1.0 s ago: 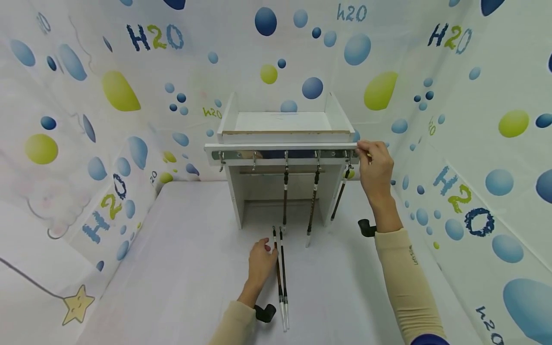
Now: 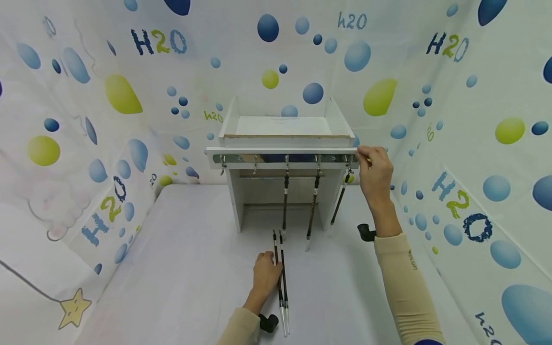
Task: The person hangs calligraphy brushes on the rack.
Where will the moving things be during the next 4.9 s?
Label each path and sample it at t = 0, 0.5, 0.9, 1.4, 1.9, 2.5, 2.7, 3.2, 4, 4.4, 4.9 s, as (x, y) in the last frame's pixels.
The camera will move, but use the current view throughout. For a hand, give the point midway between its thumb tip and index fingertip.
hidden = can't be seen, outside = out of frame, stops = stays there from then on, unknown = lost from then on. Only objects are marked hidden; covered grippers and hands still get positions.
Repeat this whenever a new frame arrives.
brown-handled calligraphy brush: (279, 279) (277, 281) (276, 280) (273, 272) (269, 254) (267, 244) (266, 242) (264, 234) (262, 231) (261, 230) (257, 226)
left hand: (271, 259) (270, 262) (270, 260) (266, 254) (263, 240) (260, 229) (260, 226) (256, 221) (253, 217) stops

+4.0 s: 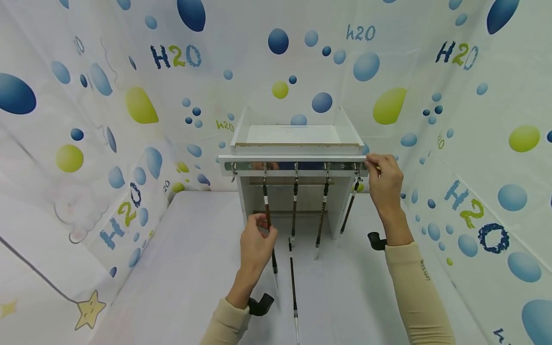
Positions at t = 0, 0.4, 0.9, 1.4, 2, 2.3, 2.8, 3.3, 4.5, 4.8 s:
brown-handled calligraphy brush: (271, 237) (270, 235) (266, 232) (267, 220) (266, 213) stops
left hand: (263, 222) (262, 222) (260, 221) (260, 216) (261, 211) (260, 210) (260, 212) (259, 226) (285, 271) (286, 270)

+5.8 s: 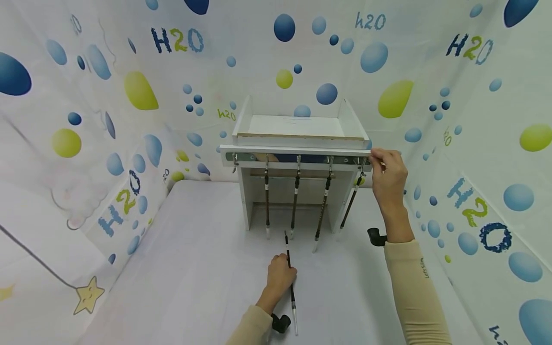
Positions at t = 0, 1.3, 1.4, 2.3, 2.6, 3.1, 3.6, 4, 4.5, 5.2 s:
black-handled calligraphy brush: (291, 279) (286, 270) (286, 267) (275, 251) (264, 243) (248, 236) (242, 234) (239, 233) stops
left hand: (283, 266) (280, 254) (279, 253) (269, 239) (257, 233) (241, 225) (233, 220) (230, 219) stops

